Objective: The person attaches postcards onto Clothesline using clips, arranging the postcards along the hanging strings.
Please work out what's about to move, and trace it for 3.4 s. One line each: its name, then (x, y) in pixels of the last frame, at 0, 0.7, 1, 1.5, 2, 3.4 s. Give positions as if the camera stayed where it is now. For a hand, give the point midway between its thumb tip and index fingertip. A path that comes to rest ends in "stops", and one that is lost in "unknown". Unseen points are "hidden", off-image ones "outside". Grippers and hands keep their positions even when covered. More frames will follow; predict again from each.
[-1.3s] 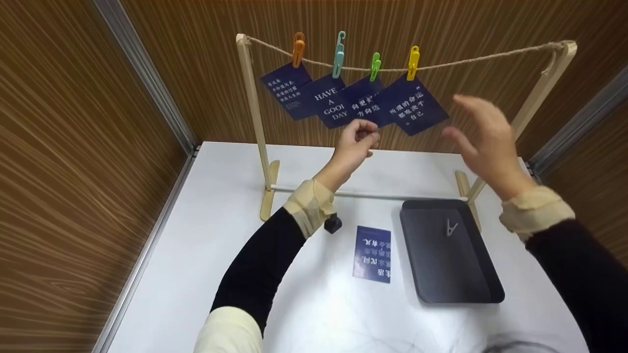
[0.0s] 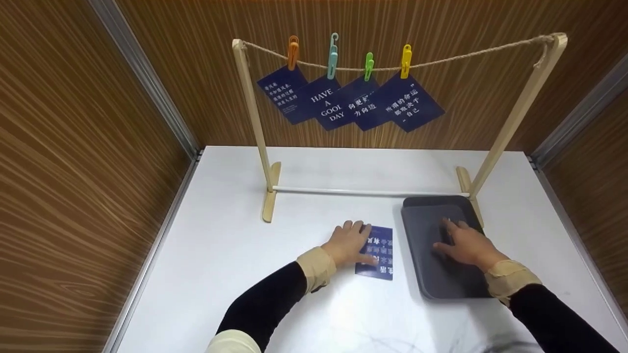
dark blue postcard with Chinese text: (375, 253) (377, 252) (378, 258) (369, 263) (361, 263) (445, 110)
small gray clip: hidden (446, 247) (444, 247) (445, 246) (446, 245) (486, 29)
left hand: (378, 241) (374, 235) (391, 249) (378, 251) (370, 244) (431, 104)
right hand: (443, 229) (444, 244) (447, 250) (449, 254) (446, 245) (492, 19)

